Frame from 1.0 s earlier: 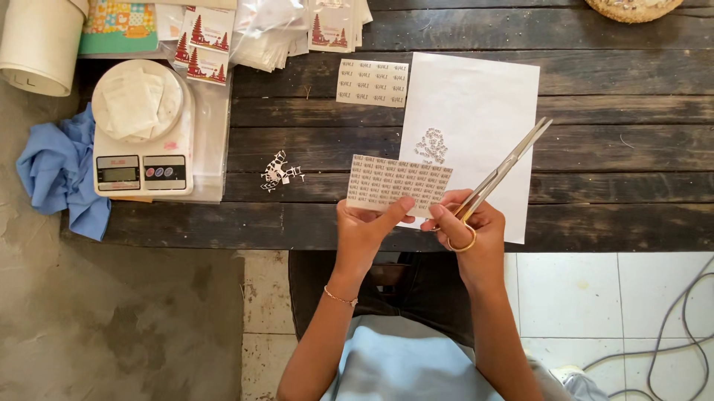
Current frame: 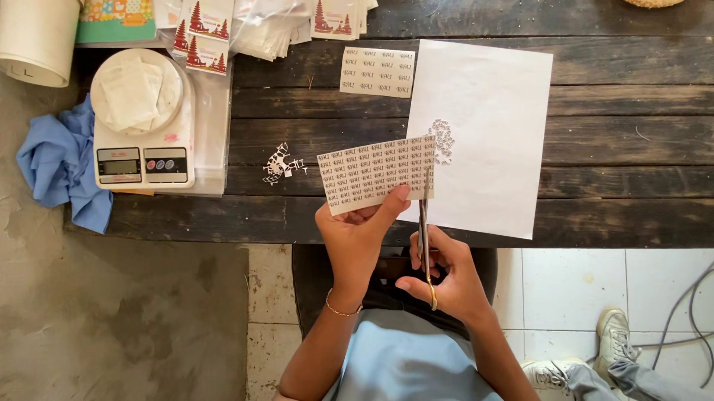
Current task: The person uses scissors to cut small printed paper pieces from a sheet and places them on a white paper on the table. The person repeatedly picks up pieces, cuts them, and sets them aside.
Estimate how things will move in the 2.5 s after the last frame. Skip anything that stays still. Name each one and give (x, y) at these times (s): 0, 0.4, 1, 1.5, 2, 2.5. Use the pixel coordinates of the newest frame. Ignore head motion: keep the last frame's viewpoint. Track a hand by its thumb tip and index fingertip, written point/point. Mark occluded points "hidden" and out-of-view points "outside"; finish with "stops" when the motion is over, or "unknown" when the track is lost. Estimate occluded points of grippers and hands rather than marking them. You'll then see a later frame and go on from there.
printed label sheet with dense small text: (377, 173) (378, 173) (381, 174) (383, 174) (386, 172) (399, 180)
left hand: (407, 192)/(387, 176) (407, 192)/(388, 177) (412, 193)/(396, 180) (413, 192)/(396, 179) (417, 190)/(400, 178) (423, 196)/(408, 189)
right hand: (394, 281)/(412, 258) (394, 280)/(414, 261) (400, 269)/(418, 267) (404, 261)/(422, 268) (406, 256)/(422, 269) (411, 255)/(425, 268)

